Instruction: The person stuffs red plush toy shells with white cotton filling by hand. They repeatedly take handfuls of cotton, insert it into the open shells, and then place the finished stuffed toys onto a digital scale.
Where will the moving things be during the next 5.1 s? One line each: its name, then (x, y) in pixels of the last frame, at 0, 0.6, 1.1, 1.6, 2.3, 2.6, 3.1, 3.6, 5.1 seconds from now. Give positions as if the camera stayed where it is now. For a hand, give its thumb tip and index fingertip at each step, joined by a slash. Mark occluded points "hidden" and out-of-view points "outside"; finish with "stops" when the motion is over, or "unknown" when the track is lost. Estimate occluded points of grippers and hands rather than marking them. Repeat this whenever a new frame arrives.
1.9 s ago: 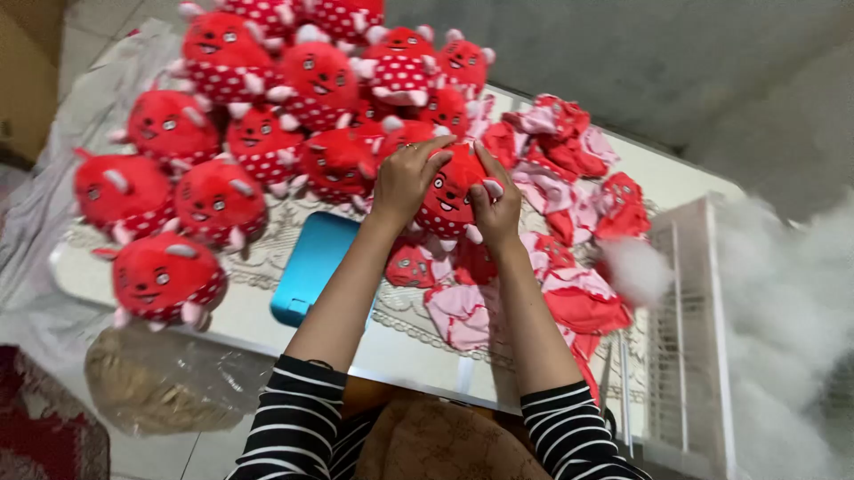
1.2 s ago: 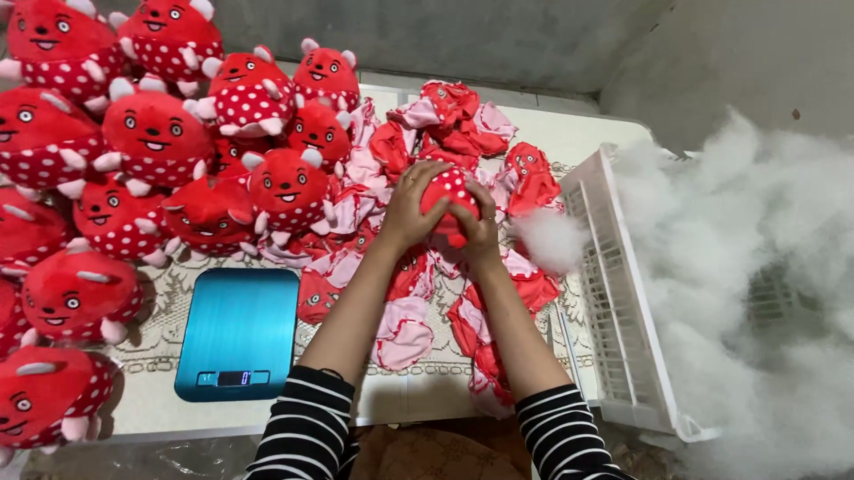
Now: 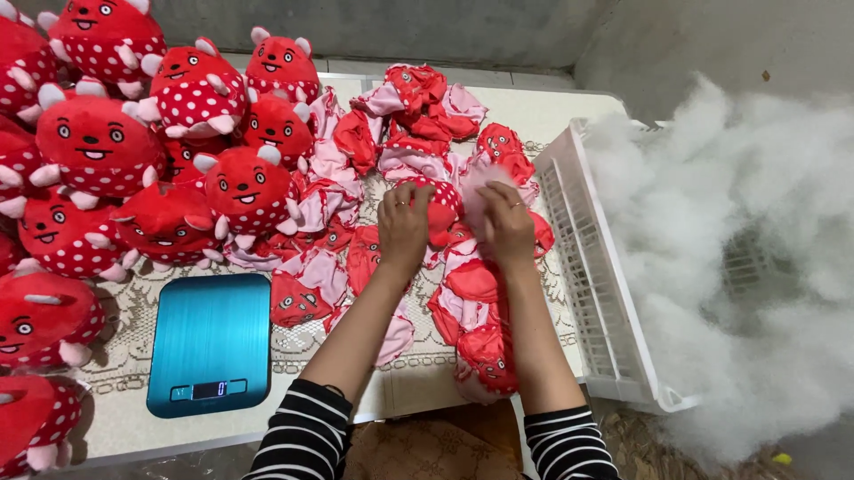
red polka-dot plush toy: (434, 208) (435, 212) (408, 215) (408, 215) (408, 215) (424, 219) (422, 212) (411, 208) (420, 208)
white cotton wad: (486, 193) (493, 198) (490, 203) (497, 197) (513, 209) stops
small white cotton tuft: hidden hidden hidden hidden (439, 200) (440, 204) (419, 213) (417, 213) hidden
left hand: (423, 201)/(431, 190) (420, 204)/(430, 192) (464, 211)/(472, 202) (468, 203)/(471, 194) (448, 199)/(433, 189) (434, 208)/(434, 188) (413, 217)/(419, 185) (408, 214)/(410, 181) (416, 214)/(417, 184)
right hand: (487, 210)/(477, 190) (489, 212)/(494, 190) (469, 208)/(482, 200) (478, 198)/(478, 183) (468, 214)/(498, 193) (427, 217)/(433, 185) (408, 231)/(402, 213) (412, 211)/(418, 183) (430, 198)/(422, 169)

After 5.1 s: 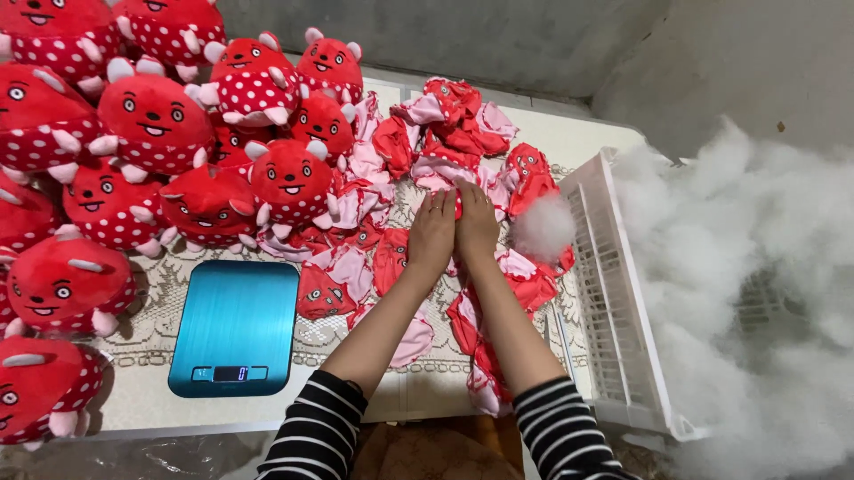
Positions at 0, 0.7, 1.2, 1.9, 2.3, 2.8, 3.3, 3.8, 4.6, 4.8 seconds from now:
red polka-dot plush toy: (454, 213) (456, 206) (461, 206) (460, 210) (471, 217) (450, 217) (450, 217) (450, 217) (465, 224) (456, 218)
white cotton wad: (543, 228) (543, 228) (543, 228) (543, 228) (551, 218) (533, 209) (525, 206) (546, 226) stops
small white cotton tuft: hidden hidden hidden hidden hidden hidden hidden (490, 213) (467, 200) (483, 201)
left hand: (447, 219)/(452, 191) (453, 210)/(449, 180) (444, 199)/(446, 190) (447, 204)/(453, 192) (461, 226)/(465, 181) (509, 226)/(528, 193) (507, 224)/(510, 213) (489, 202)/(484, 201) (472, 210)/(461, 185) (459, 228)/(462, 184)
right hand: (463, 206)/(458, 177) (462, 211)/(462, 198) (457, 227)/(455, 206) (456, 226)/(471, 184) (510, 221)/(532, 182) (521, 226)/(522, 210) (511, 211)/(508, 200) (529, 230)/(543, 217) (472, 204)/(472, 174) (480, 207)/(495, 178)

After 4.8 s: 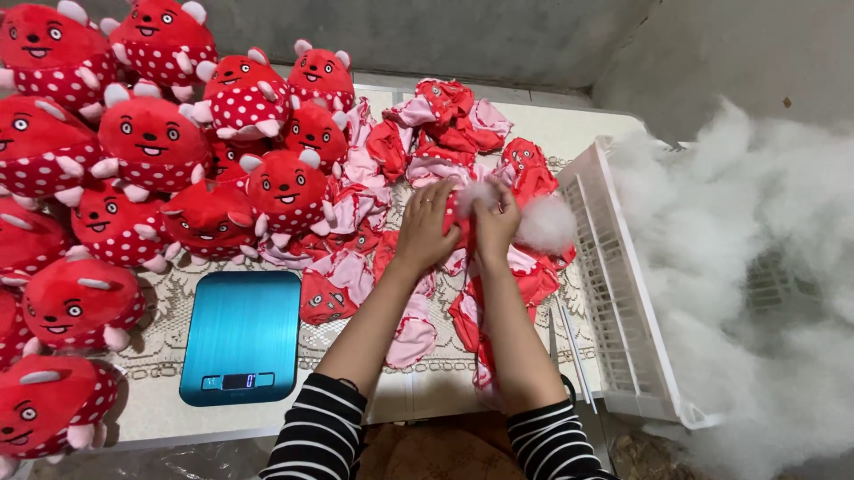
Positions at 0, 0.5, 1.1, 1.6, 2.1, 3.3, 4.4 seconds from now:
red polka-dot plush toy: (451, 217) (447, 215) (435, 209) (435, 205) (437, 207) (439, 205) (447, 210)
small white cotton tuft: (476, 199) (431, 208) (437, 204) (435, 220) hidden hidden hidden
left hand: (455, 227)/(455, 183) (420, 200)/(421, 175) (425, 213)/(418, 178) (423, 208)/(418, 181) (426, 209)/(423, 180) (432, 218)/(428, 184) (438, 227)/(439, 191)
right hand: (473, 205)/(487, 176) (431, 218)/(429, 212) (433, 207)/(441, 193) (434, 230)/(436, 197) (437, 210)/(441, 191) (446, 211)/(438, 200) (449, 225)/(447, 191)

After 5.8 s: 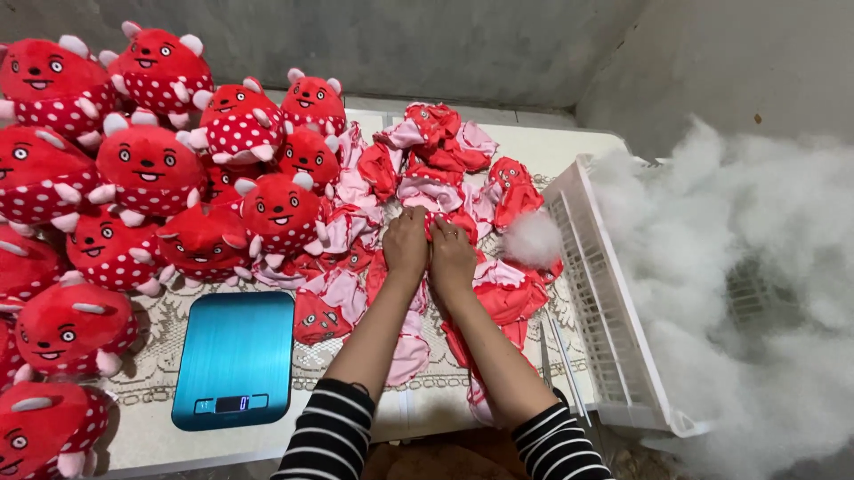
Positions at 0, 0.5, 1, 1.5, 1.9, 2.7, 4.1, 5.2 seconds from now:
left hand: (418, 223)/(423, 213) (419, 241)/(425, 205) (413, 235)/(415, 203) (415, 261)/(433, 212) (421, 251)/(430, 224) (430, 246)/(439, 225) (422, 246)/(435, 233) (432, 253)/(440, 236)
right hand: (433, 240)/(431, 226) (434, 240)/(434, 216) (428, 255)/(417, 207) (438, 246)/(434, 222) (442, 246)/(432, 225) (449, 246)/(440, 239) (433, 245)/(443, 233) (442, 237)/(450, 235)

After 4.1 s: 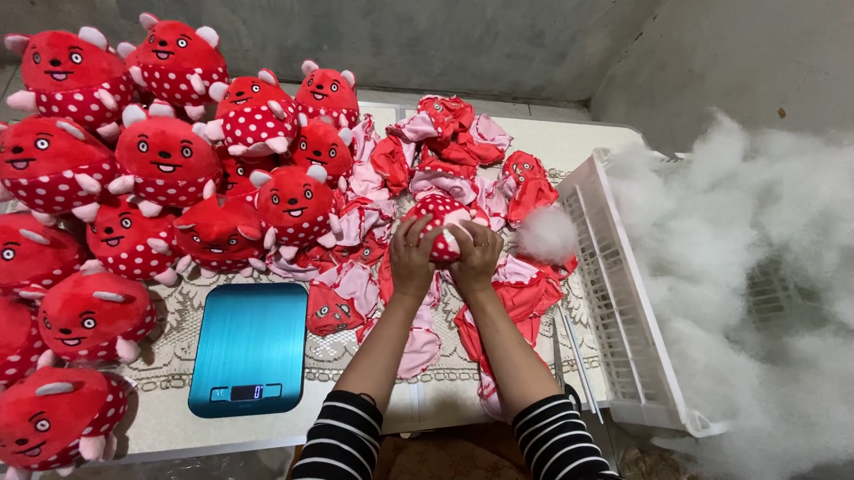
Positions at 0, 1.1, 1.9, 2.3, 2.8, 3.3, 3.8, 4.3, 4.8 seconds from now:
red polka-dot plush toy: (442, 228) (448, 233) (428, 209) (436, 215) (444, 219) (438, 217) (437, 213) (433, 225) (439, 230)
left hand: (428, 240)/(441, 227) (438, 247)/(446, 230) (432, 243)/(431, 215) (424, 237)/(426, 223) (426, 236)/(426, 238) (432, 237)/(445, 217) (440, 241)/(455, 225) (420, 240)/(422, 218) (438, 243)/(431, 217)
right hand: (440, 239)/(450, 226) (449, 231)/(457, 228) (456, 232)/(453, 235) (460, 234)/(463, 208) (450, 237)/(471, 202) (448, 237)/(448, 227) (453, 235)/(466, 200) (429, 248)/(434, 228) (442, 239)/(444, 228)

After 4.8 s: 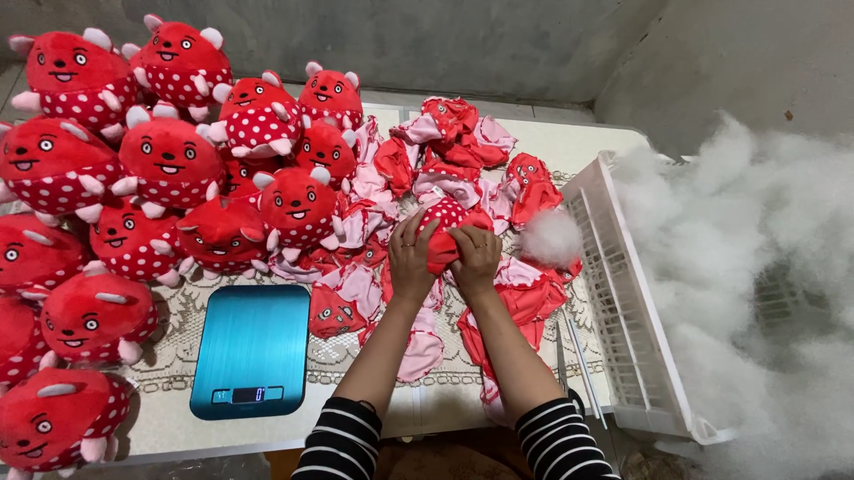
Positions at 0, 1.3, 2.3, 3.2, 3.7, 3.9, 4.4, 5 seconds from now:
left hand: (444, 245)/(437, 219) (438, 248)/(441, 226) (429, 249)/(438, 221) (447, 258)/(464, 223) (525, 242)/(549, 219) (533, 242)/(554, 219) (535, 236)/(539, 226) (518, 235)/(519, 231)
right hand: (447, 241)/(449, 230) (455, 236)/(449, 224) (451, 237)/(446, 221) (507, 243)/(501, 214) (534, 247)/(541, 241) (545, 230)/(546, 230) stops

